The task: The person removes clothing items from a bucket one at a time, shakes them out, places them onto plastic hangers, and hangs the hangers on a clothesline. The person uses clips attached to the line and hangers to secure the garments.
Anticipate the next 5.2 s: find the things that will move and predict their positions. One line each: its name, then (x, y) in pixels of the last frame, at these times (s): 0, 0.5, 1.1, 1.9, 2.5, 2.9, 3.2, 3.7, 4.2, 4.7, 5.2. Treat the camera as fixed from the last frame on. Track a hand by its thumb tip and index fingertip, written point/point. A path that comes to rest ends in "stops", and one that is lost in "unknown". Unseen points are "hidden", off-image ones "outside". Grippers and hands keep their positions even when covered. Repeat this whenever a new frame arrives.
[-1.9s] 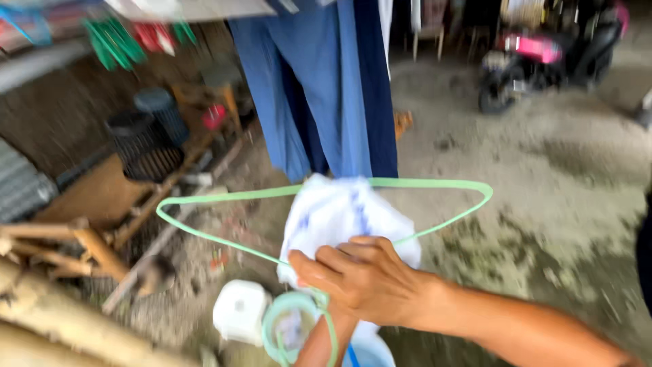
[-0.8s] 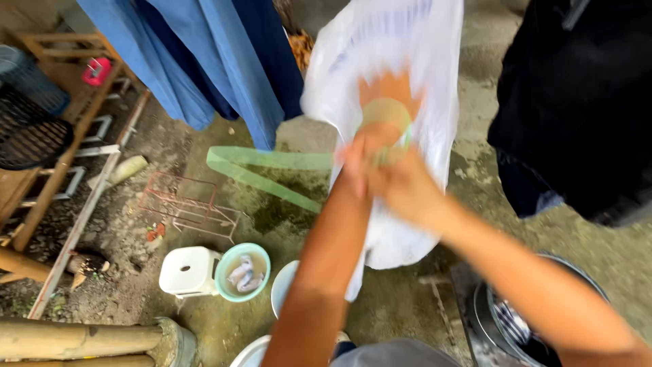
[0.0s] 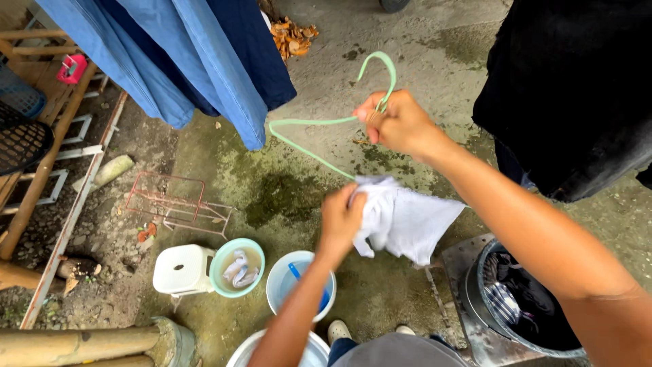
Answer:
light green hanger: (362, 127) (381, 134) (391, 123) outside hidden hidden hidden hidden hidden hidden hidden
white towel: (402, 219) (382, 224) (381, 222) (576, 156) outside outside outside (538, 106) stops
black shorts with purple lining: hidden hidden hidden hidden hidden hidden hidden (614, 311) (536, 310) (568, 334) (569, 319)
left hand: (363, 194)/(363, 194) (295, 149)/(267, 131) (302, 116)/(305, 124) outside outside outside outside (503, 298)/(512, 292) (522, 352)/(518, 341) (562, 346)/(557, 318) (564, 344)/(560, 316)
right hand: (358, 113)/(357, 122) (370, 123)/(362, 133) (477, 188)/(466, 200) outside unknown

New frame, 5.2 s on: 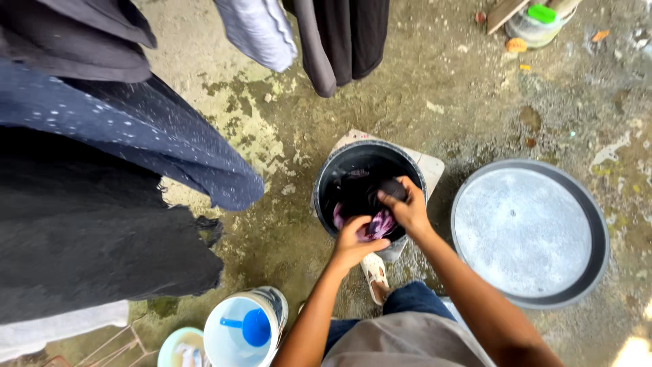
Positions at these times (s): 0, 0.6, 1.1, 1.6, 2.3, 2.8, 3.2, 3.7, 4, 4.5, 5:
black shorts with purple lining: (379, 209) (368, 254) (367, 333) outside (495, 355) (411, 336) (262, 366) (124, 366) outside outside outside
left hand: (384, 238)/(371, 216) (343, 239)/(360, 236) (336, 286)/(384, 308) outside (489, 327)/(487, 306) (383, 326)/(389, 313) (191, 352)/(191, 363) outside outside outside outside
right hand: (377, 196)/(385, 189) (391, 238)/(398, 226) outside/(378, 337) outside outside (469, 319)/(471, 298) (269, 329)/(260, 297) (197, 247)/(159, 255) (79, 342)/(34, 354) (44, 345)/(31, 346) unknown

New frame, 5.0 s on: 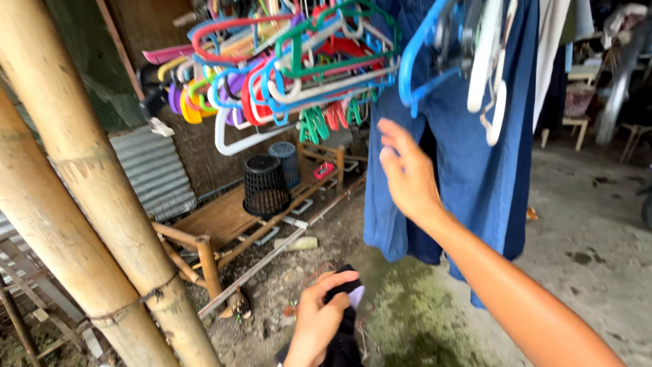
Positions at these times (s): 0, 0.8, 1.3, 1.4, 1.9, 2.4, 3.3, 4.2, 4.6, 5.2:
black shorts with purple lining: (341, 326) (359, 258) (357, 258) (357, 258) (360, 254) (357, 255) (366, 263) stops
blue plastic hanger: (326, 87) (326, 87) (326, 87) (326, 87) (338, 40) (354, 34) (388, 81) (407, 31) (398, 39) (399, 40)
dark green hanger: (331, 43) outside outside stops
grayish white hanger: (331, 80) (331, 80) (331, 80) (331, 80) (327, 30) (357, 6) (383, 55) (383, 55) (439, 44) (469, 38)
left hand: (346, 300)/(355, 279) (345, 234)/(353, 208) (350, 219)/(358, 195) (349, 221)/(357, 197) (353, 232)/(360, 208) (351, 238)/(359, 215) (361, 241)/(370, 218) (362, 244)/(373, 220) (357, 246)/(367, 222) (355, 234)/(360, 197)
right hand: (387, 154)/(385, 128) outside (425, 69)/(424, 55) (404, 72)/(409, 38) (381, 14)/outside (413, 33)/(414, 11) (428, 104)/(440, 88) (421, 61)/(434, 41) (410, 2)/outside (390, 2)/outside

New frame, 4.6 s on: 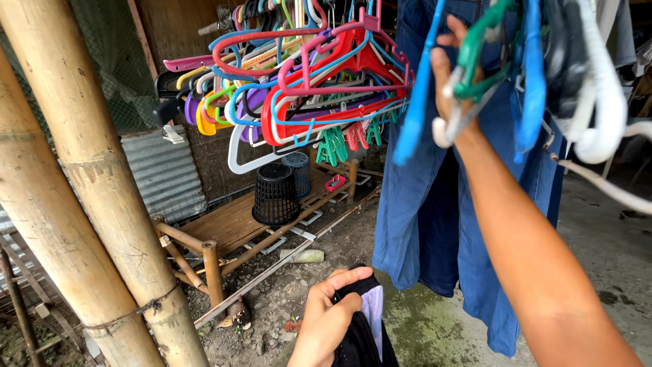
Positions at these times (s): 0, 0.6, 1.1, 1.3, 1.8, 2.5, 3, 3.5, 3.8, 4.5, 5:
black shorts with purple lining: (365, 326) (365, 333) outside outside outside outside outside outside outside outside outside
blue plastic hanger: (421, 87) (422, 87) (370, 249) (417, 282) outside outside outside outside outside outside outside
grayish white hanger: (464, 97) (496, 93) hidden hidden hidden hidden hidden hidden hidden hidden hidden
left hand: (358, 304)/(370, 277) (356, 298)/(365, 254) (370, 330)/(378, 291) (386, 348)/(399, 308) outside outside outside outside outside outside outside
right hand: (437, 51)/(456, 21) (416, 50)/(431, 21) (424, 268)/(417, 266) (456, 328)/(452, 320) outside outside outside outside outside outside outside

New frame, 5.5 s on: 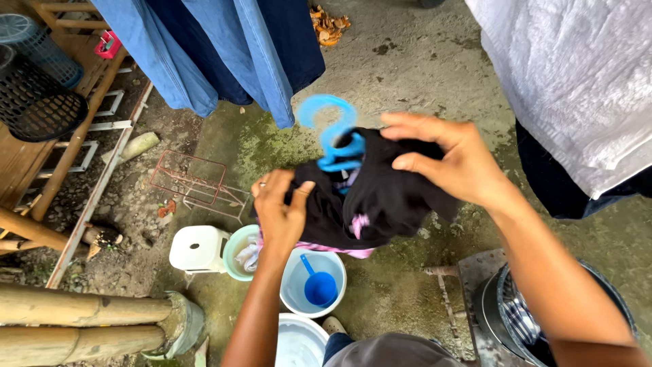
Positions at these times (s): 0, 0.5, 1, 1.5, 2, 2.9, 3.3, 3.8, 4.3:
black shorts with purple lining: (367, 199) (364, 195) (377, 206) (400, 194) (406, 193) (449, 179) (534, 42) outside outside
blue plastic hanger: (338, 158) (336, 159) (355, 168) (397, 143) (399, 143) (430, 79) outside hidden hidden
left hand: (311, 182)/(296, 180) (298, 181)/(288, 177) (315, 190)/(298, 179) (339, 181)/(335, 172) (327, 155)/(329, 129) (402, 89)/(377, 40) outside outside outside
right hand: (406, 160)/(399, 126) (404, 162)/(416, 148) (428, 184)/(424, 157) (454, 168)/(464, 146) (468, 170)/(477, 149) (513, 145)/(515, 105) outside unknown

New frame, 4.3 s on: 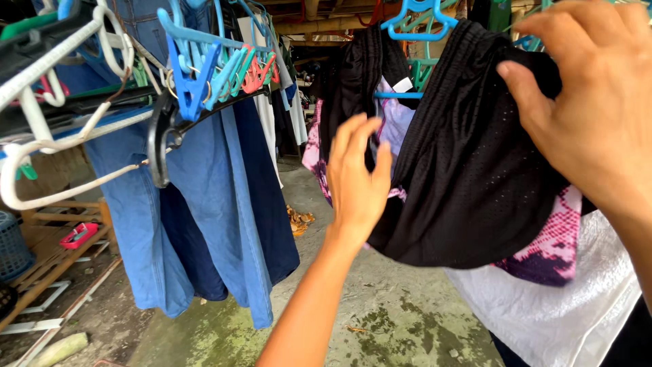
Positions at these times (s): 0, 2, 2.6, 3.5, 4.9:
black shorts with purple lining: (443, 158) (458, 150) (456, 176) (450, 156) (413, 159)
blue plastic hanger: (418, 25) (426, 23) (429, 22) (447, 23) (421, 27)
green clothespin: hidden hidden (460, 37) outside (460, 28)
left hand: (383, 145)/(375, 121) (413, 105)/(423, 85) (406, 85)/(416, 65) (424, 35)/(424, 16) (411, 43)/(423, 26)

